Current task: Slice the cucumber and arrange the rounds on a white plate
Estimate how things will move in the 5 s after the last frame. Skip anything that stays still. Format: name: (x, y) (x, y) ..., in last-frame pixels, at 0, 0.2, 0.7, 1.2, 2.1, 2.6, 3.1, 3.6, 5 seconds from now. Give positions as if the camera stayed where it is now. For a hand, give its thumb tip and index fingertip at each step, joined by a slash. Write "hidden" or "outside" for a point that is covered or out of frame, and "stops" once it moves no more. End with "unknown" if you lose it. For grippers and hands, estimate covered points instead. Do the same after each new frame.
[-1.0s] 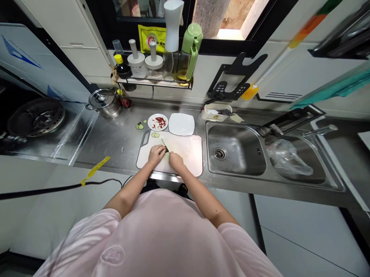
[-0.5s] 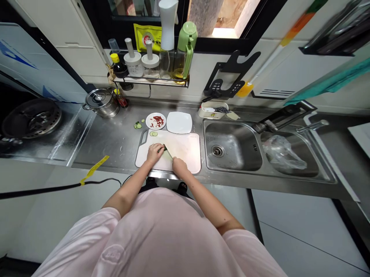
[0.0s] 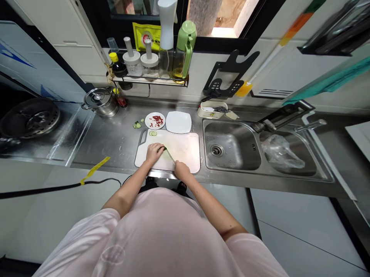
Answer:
black-handled kitchen knife: (173, 160) (176, 161) (184, 157) (187, 156) (187, 156) (187, 156) (187, 155) (186, 155) (170, 151)
thin cucumber round: hidden (169, 149) (173, 149) (171, 148) (160, 138) (156, 133) stops
left hand: (163, 148)/(164, 147) (163, 148)/(164, 146) (159, 144)/(160, 141) (172, 150)/(169, 147) unknown
right hand: (177, 168)/(176, 166) (180, 165)/(179, 165) (186, 158)/(183, 154) (187, 157)/(182, 150) (190, 161)/(186, 154) (190, 160)/(187, 154) (190, 159)/(186, 153) (188, 157)/(187, 153) (173, 154)/(173, 154)

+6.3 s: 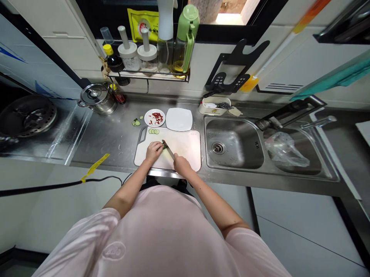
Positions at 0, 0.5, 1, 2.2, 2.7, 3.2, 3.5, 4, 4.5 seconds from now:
black-handled kitchen knife: (173, 156) (170, 152) (169, 151) (171, 154) (167, 147) (172, 156) (169, 151) stops
right hand: (176, 162)/(174, 159) (174, 158)/(172, 155) (174, 157)/(171, 155) (175, 160)/(172, 158) (171, 156)/(169, 152) (176, 162)/(173, 159) (173, 158)/(171, 156) stops

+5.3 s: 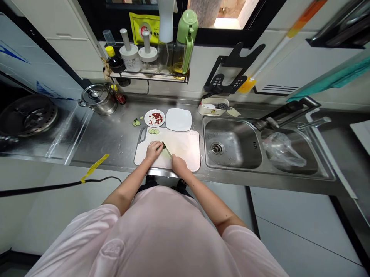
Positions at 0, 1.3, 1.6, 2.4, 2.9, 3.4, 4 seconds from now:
black-handled kitchen knife: (171, 155) (166, 148) (168, 151) (173, 158) (174, 159) (176, 157) (179, 154)
left hand: (163, 146)/(164, 145) (162, 146)/(164, 145) (162, 146)/(160, 137) (163, 146)/(162, 144) (163, 146)/(163, 146) (163, 146)/(163, 145) (158, 143)/(158, 140)
right hand: (175, 161)/(173, 159) (171, 156)/(169, 153) (173, 159)/(171, 156) (178, 167)/(175, 163) (178, 166)/(176, 164) (180, 163)/(178, 161) (181, 157)/(179, 154)

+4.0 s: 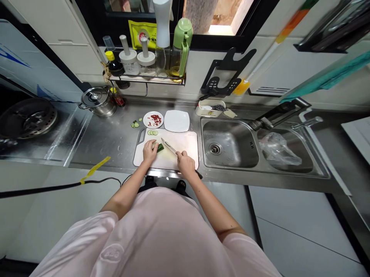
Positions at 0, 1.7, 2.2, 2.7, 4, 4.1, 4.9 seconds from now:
black-handled kitchen knife: (177, 154) (189, 158) (189, 158) (188, 158) (187, 156) (188, 155) (173, 149)
thin cucumber round: (168, 145) (156, 136) (157, 133) stops
left hand: (157, 144)/(157, 141) (154, 137)/(154, 135) (154, 133)/(155, 130) (154, 133)/(156, 130) (156, 136)/(155, 135) (155, 139)/(154, 137) (159, 146)/(160, 145)
right hand: (179, 157)/(178, 155) (192, 163)/(188, 157) (192, 164)/(188, 157) (191, 164)/(187, 157) (189, 161)/(188, 155) (189, 159)/(188, 155) (175, 153)/(175, 155)

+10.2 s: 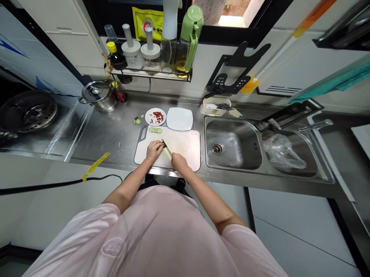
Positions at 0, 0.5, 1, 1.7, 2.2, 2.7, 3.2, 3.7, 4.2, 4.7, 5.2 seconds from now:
black-handled kitchen knife: (171, 152) (169, 151) (167, 149) (170, 152) (166, 146) (170, 152) (167, 147) (168, 149) (171, 154) (174, 157) (185, 153)
thin cucumber round: hidden hidden hidden hidden hidden hidden hidden hidden hidden (167, 147) (176, 145)
right hand: (175, 158)/(172, 158) (173, 157)/(171, 156) (171, 154)/(169, 154) (174, 158)/(172, 157) (170, 153)/(168, 151) (174, 158)/(171, 157) (172, 155)/(170, 153) (173, 155)/(170, 154) (176, 162)/(174, 161) (179, 163)/(176, 163) (187, 155)/(186, 154)

